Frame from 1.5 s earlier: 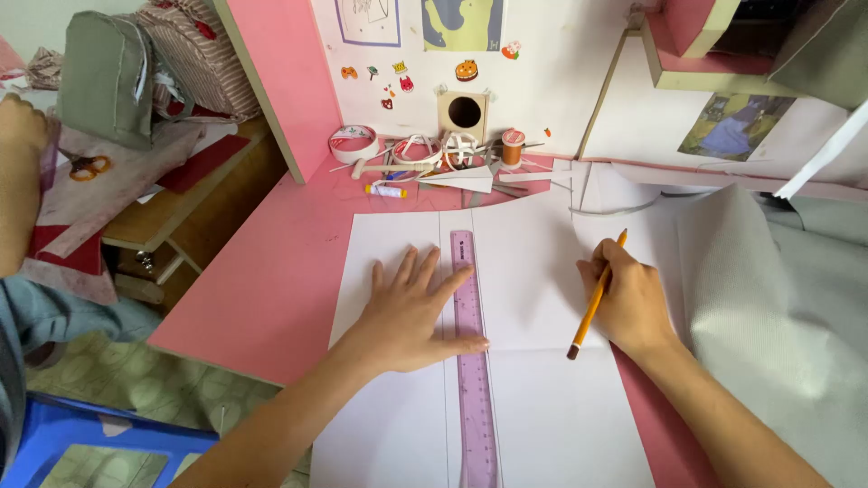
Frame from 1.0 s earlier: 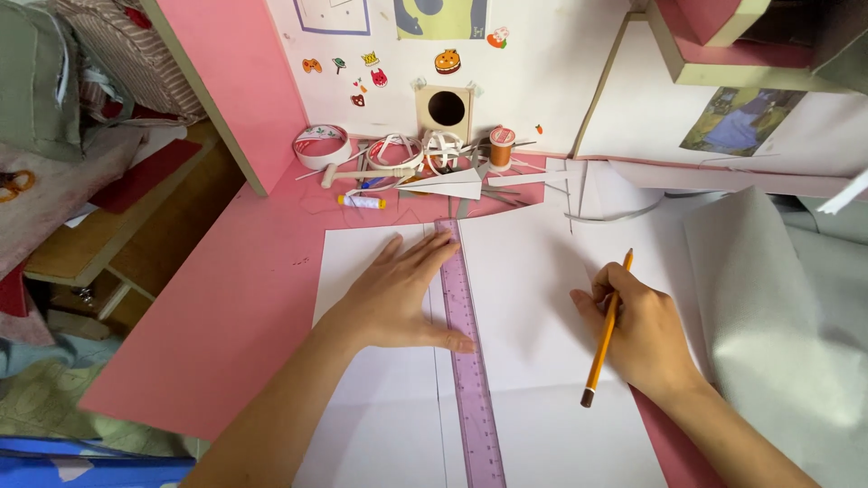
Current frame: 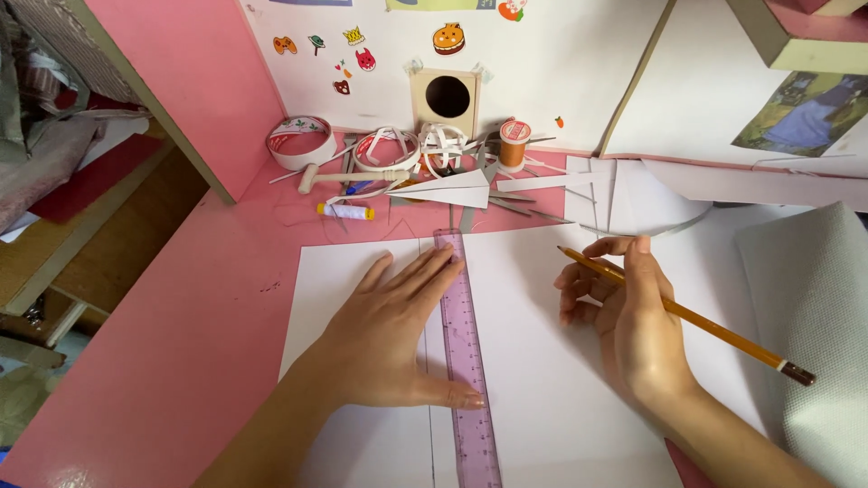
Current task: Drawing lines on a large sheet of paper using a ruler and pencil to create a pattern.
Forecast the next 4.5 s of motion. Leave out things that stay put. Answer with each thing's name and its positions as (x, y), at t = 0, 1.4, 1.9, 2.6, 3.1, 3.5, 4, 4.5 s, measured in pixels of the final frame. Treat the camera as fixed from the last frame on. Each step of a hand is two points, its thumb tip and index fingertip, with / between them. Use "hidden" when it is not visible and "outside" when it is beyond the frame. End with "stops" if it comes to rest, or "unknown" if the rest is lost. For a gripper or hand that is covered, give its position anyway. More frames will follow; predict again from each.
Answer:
pink transparent ruler: (465, 363) (465, 358) (433, 372) (387, 390) (469, 375) (469, 365) (467, 365) (468, 412)
orange pencil: (685, 314) (685, 310) (698, 277) (674, 282) (680, 293) (677, 295) stops
left hand: (480, 407)/(459, 259) (480, 414)/(459, 259) (434, 368)/(456, 258) (403, 313)/(460, 265) (472, 393)/(454, 285) (481, 401)/(458, 257) (480, 402)/(458, 258) (484, 485)/(463, 305)
right hand: (641, 237)/(590, 262) (638, 234)/(579, 258) (669, 207)/(611, 232) (633, 215)/(586, 242) (619, 228)/(584, 244) (612, 227)/(576, 248) (605, 230)/(573, 252) (605, 231)/(576, 256)

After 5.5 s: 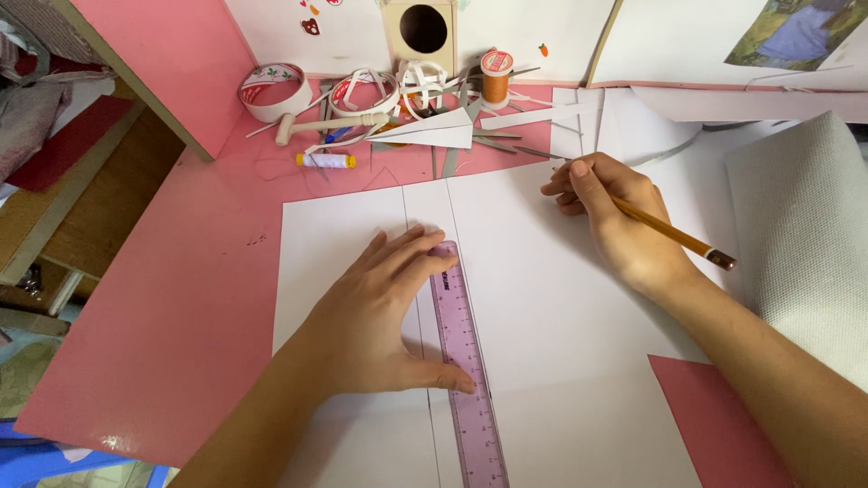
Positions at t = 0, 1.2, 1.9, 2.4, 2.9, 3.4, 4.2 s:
orange pencil: (644, 220) (637, 222) (636, 224) (636, 225) (632, 226) (630, 228) (675, 171)
right hand: (578, 160)/(555, 189) (566, 166)/(551, 194) (565, 169)/(549, 193) (563, 170)/(546, 196) (561, 174)/(545, 197) (557, 176)/(543, 197) (565, 171)/(556, 176)

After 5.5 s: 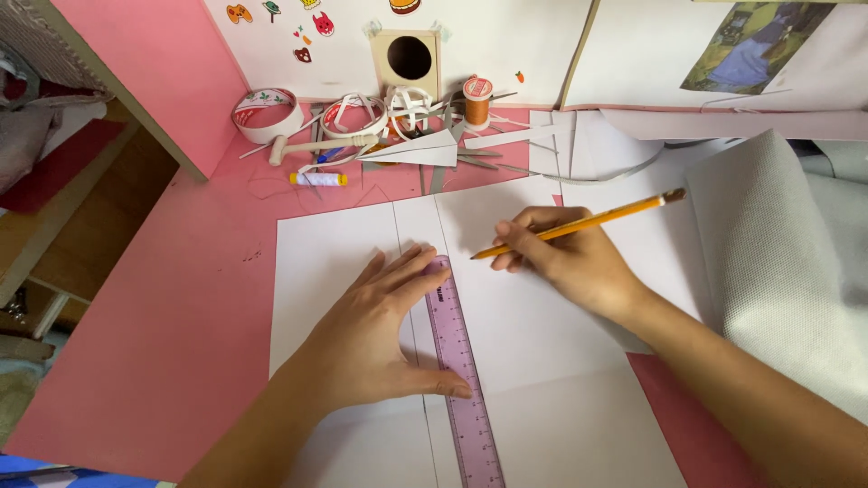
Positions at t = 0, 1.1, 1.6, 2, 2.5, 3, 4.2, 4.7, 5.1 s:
pink transparent ruler: (458, 377) (459, 378) (460, 379) (460, 379) (460, 379) (460, 380) (447, 352) stops
orange pencil: (578, 225) (644, 188) (647, 197) (623, 181) (614, 214) (613, 219) (578, 256) stops
white thread spool with yellow ends: (319, 179) (319, 179) (319, 179) (319, 179) (319, 179) (319, 179) (313, 173) (305, 187) (304, 193)
left hand: (469, 403)/(450, 275) (466, 399)/(451, 277) (467, 399)/(452, 277) (467, 399)/(453, 279) (465, 399)/(449, 274) (465, 396)/(449, 271) (430, 205)/(402, 196) (442, 181)/(392, 193) (444, 203)/(395, 194)
right hand: (501, 226)/(499, 250) (547, 179)/(562, 237) (542, 180)/(559, 240) (536, 189)/(553, 254) (529, 192)/(523, 250) (525, 194)/(515, 247) (508, 202)/(510, 259) (512, 205)/(496, 248) (514, 207)/(498, 247)

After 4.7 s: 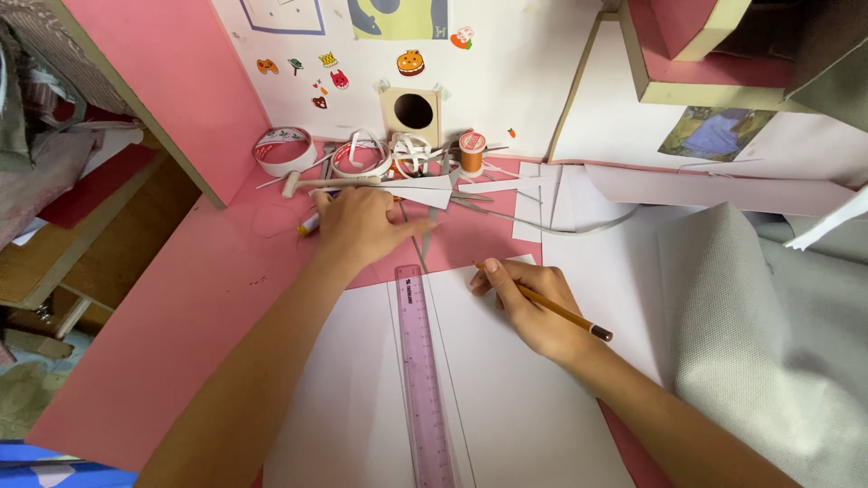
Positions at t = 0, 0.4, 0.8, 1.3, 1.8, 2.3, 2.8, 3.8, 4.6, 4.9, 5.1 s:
pink transparent ruler: (422, 380) (422, 380) (422, 380) (433, 381) (433, 368) (433, 365) (433, 368) (437, 380) stops
orange pencil: (545, 302) (547, 300) (552, 296) (553, 296) (555, 296) (557, 296) (569, 292) (546, 320) stops
left hand: (433, 225)/(389, 232) (434, 245)/(392, 233) (387, 216)/(349, 165) (440, 394)/(410, 272) stops
right hand: (489, 256)/(474, 291) (490, 258)/(476, 290) (492, 254)/(479, 290) (492, 252)/(478, 289) (493, 253)/(476, 295) (492, 253)/(476, 295) (514, 239)/(507, 264) (454, 348)/(498, 352) stops

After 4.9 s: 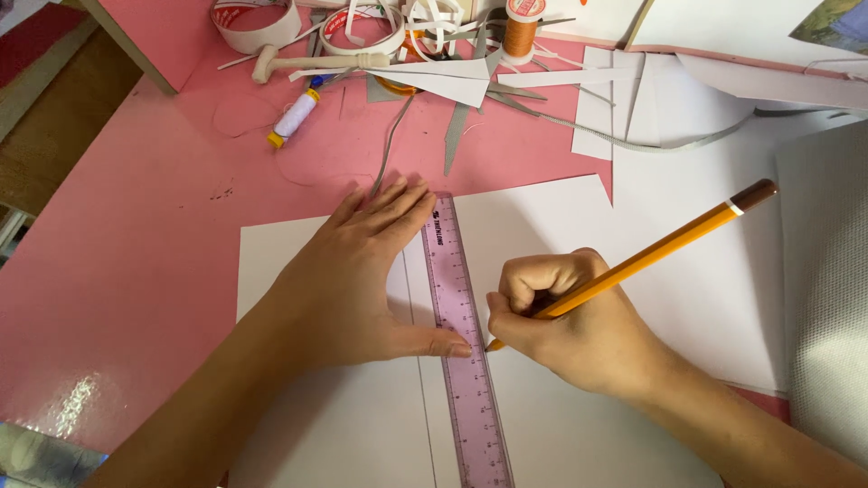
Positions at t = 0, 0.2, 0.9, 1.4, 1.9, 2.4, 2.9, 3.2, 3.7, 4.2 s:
pink transparent ruler: (462, 344) (463, 345) (462, 346) (462, 347) (463, 349) (462, 355) (385, 374) (388, 357) stops
orange pencil: (632, 266) (631, 266) (629, 265) (628, 263) (630, 257) (643, 245) (634, 250) stops
left hand: (465, 356)/(433, 192) (465, 358)/(435, 191) (463, 360)/(433, 191) (465, 357)/(435, 192) (464, 357)/(432, 193) (463, 357)/(434, 195) (386, 372)/(364, 209) (394, 368)/(364, 205) (394, 363)/(367, 205) (393, 378)/(366, 204)
right hand: (493, 306)/(557, 311) (492, 305)/(557, 308) (492, 304)/(554, 308) (494, 306)/(557, 307) (494, 300)/(558, 304) (519, 279)/(580, 282) (499, 274)/(567, 288) (499, 271)/(567, 290) (491, 270)/(556, 290) (492, 271)/(557, 291)

